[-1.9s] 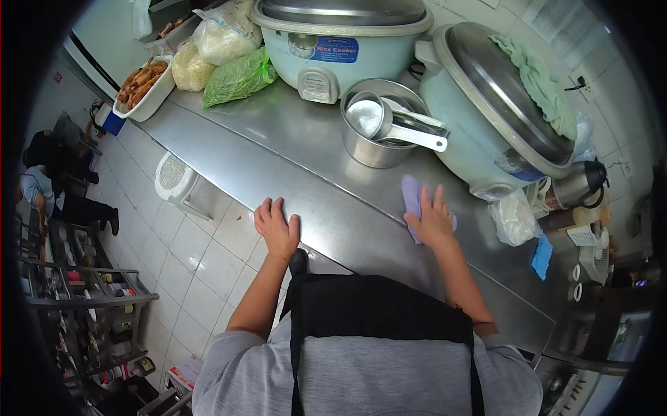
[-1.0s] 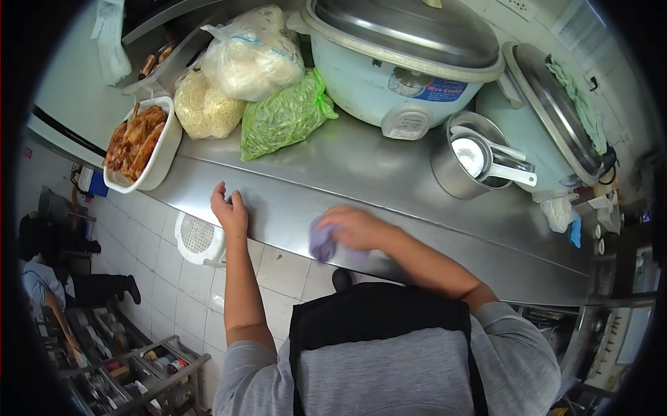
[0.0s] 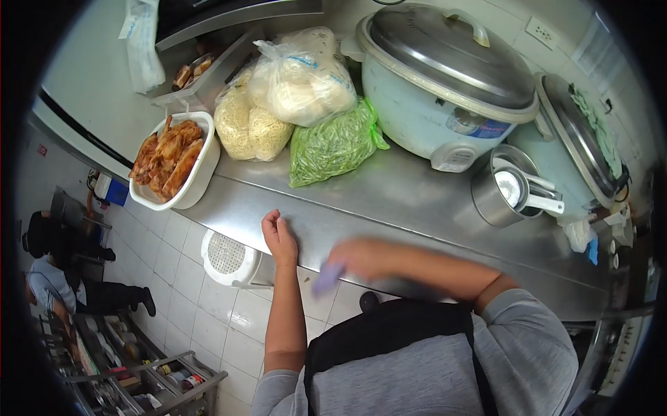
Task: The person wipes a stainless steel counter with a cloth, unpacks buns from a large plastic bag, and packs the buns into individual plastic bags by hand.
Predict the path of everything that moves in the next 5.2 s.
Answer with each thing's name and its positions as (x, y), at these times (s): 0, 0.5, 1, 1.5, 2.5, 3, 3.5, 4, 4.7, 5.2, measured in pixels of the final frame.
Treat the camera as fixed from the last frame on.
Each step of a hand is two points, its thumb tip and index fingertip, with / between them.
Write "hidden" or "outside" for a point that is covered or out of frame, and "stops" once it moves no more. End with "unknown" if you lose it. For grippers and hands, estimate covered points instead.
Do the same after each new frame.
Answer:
purple cloth: (329, 275) (392, 228) (545, 276) (571, 341) (596, 304) (604, 289) (596, 277) (599, 232) (588, 232) (588, 232)
left hand: (280, 219)/(277, 212) (281, 218)/(278, 212) (415, 267)/(413, 260) (540, 303)/(541, 299) (599, 290)/(599, 289) (594, 297)/(594, 296) (595, 293)/(594, 292) (579, 249)/(572, 247) (576, 271)/(574, 274) (568, 255)/(567, 246)
right hand: (342, 270)/(330, 271) (385, 257)/(377, 251) (548, 290)/(549, 283) (580, 347)/(583, 344) unknown

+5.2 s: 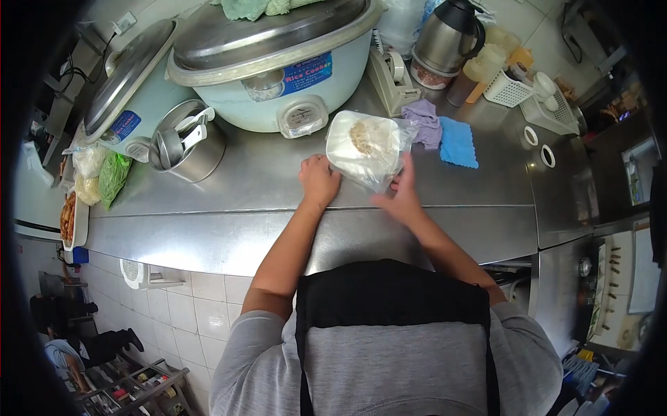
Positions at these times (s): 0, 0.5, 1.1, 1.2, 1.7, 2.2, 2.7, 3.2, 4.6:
small clear plastic bag with a bun: (366, 149) (372, 136) (374, 135) (372, 134) (385, 129) (378, 139) (371, 123) (377, 128) (370, 127)
left hand: (338, 171)/(331, 158) (344, 136)/(345, 150) (362, 166)/(359, 153) (350, 155)/(343, 138) (374, 108)/(362, 112) (359, 102)/(357, 107) (393, 148)/(389, 147) (376, 139)/(360, 135) (368, 140)/(356, 133)
right hand: (384, 183)/(404, 153) (381, 167)/(393, 147) (385, 165)/(391, 147) (389, 162)/(394, 150) (378, 155)/(378, 140) (385, 141)/(379, 128) (382, 143)/(384, 116) (377, 148)/(380, 122) (372, 145)/(369, 116)

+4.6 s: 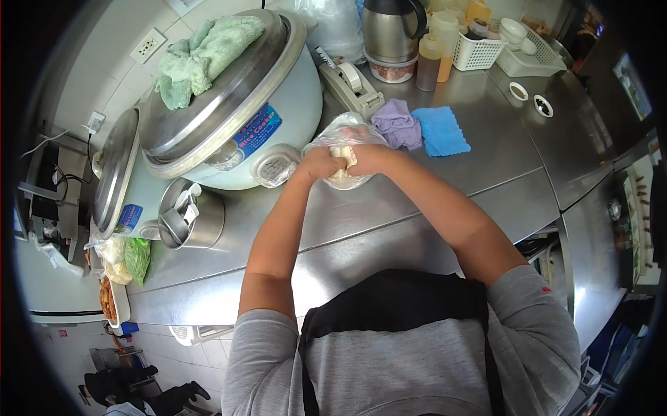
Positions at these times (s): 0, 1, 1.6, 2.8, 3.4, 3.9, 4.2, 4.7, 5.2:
small yellowish piece of bun filling: hidden hidden hidden (341, 148) (345, 144) (346, 139) (342, 137) (351, 135) (361, 133)
left hand: (344, 165)/(333, 161) (336, 155)/(334, 158) (329, 157)/(333, 156) (325, 150)/(325, 138) (326, 151)/(328, 135) (328, 148)/(333, 137) (328, 146)/(332, 135) (331, 148)/(334, 140) (333, 144)/(318, 135)
right hand: (350, 170)/(338, 141) (349, 163)/(337, 134) (356, 154)/(339, 138) (348, 162)/(332, 128) (347, 161)/(336, 123) (351, 149)/(335, 126) (349, 143)/(335, 125) (359, 138)/(359, 133) (361, 126)/(355, 118)

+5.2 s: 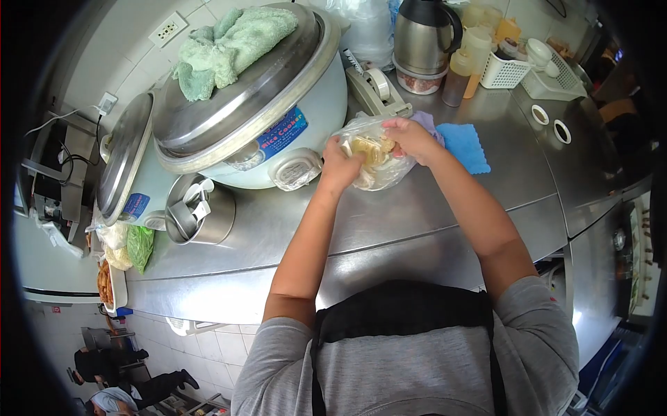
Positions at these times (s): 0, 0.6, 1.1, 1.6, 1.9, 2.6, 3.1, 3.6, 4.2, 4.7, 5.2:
small yellowish piece of bun filling: (387, 145) (383, 140) (405, 155) (427, 171) (440, 181) (421, 161) (359, 260) (302, 342) (151, 408) hidden hidden
left hand: (356, 153)/(341, 141) (349, 163)/(333, 145) (360, 162)/(339, 146) (379, 203)/(377, 202) (397, 204)/(397, 189) (397, 207)/(387, 191) (352, 263)/(360, 259) (299, 337)/(312, 332) (221, 355)/(226, 347) (242, 384)/(240, 386) (189, 357)/(190, 352)
right hand: (388, 138)/(382, 128) (387, 137)/(379, 128) (380, 177)/(367, 175) (389, 173)/(389, 173) (433, 177)/(426, 172) (426, 151)/(414, 146) (363, 254)/(351, 245) (305, 347)/(290, 341) (148, 408)/(149, 403) (100, 349)/(102, 354) (139, 331)/(139, 331)

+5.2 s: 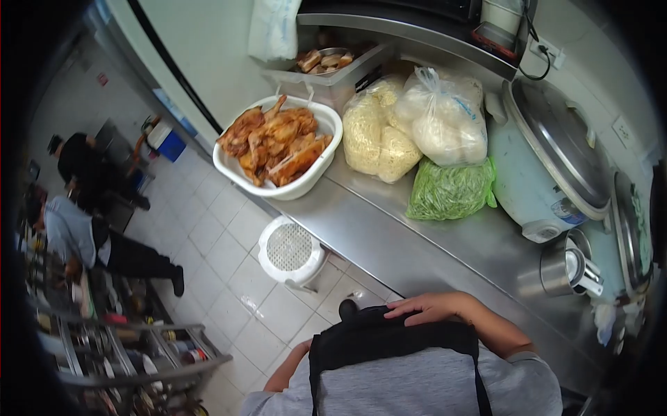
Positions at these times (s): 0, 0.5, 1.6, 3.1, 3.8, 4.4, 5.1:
left hand: (316, 341)/(312, 331) (303, 314)/(303, 317) (312, 328)/(309, 334) (320, 316)/(313, 315) (313, 319)/(310, 321) (315, 330)/(312, 333) (332, 337)/(327, 341)
right hand: (406, 325)/(385, 316) (389, 251)/(384, 230) (439, 120)/(456, 97) stops

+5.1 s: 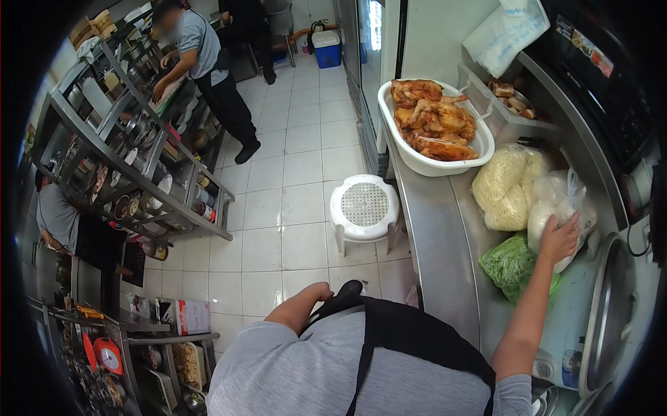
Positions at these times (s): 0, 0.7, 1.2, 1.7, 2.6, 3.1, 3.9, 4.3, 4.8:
large clear plastic bag of white buns: (561, 213) (560, 215) (556, 213) (557, 210) (490, 415) outside stops
left hand: (334, 295)/(326, 294) (335, 298)/(327, 298) (335, 268)/(331, 264) (353, 232)/(355, 229) (407, 262)/(413, 265) (409, 369)/(416, 368) outside outside outside
right hand: (556, 216)/(578, 210) (556, 222)/(578, 215) (558, 218)/(579, 218) (547, 227)/(552, 240) outside outside outside outside outside

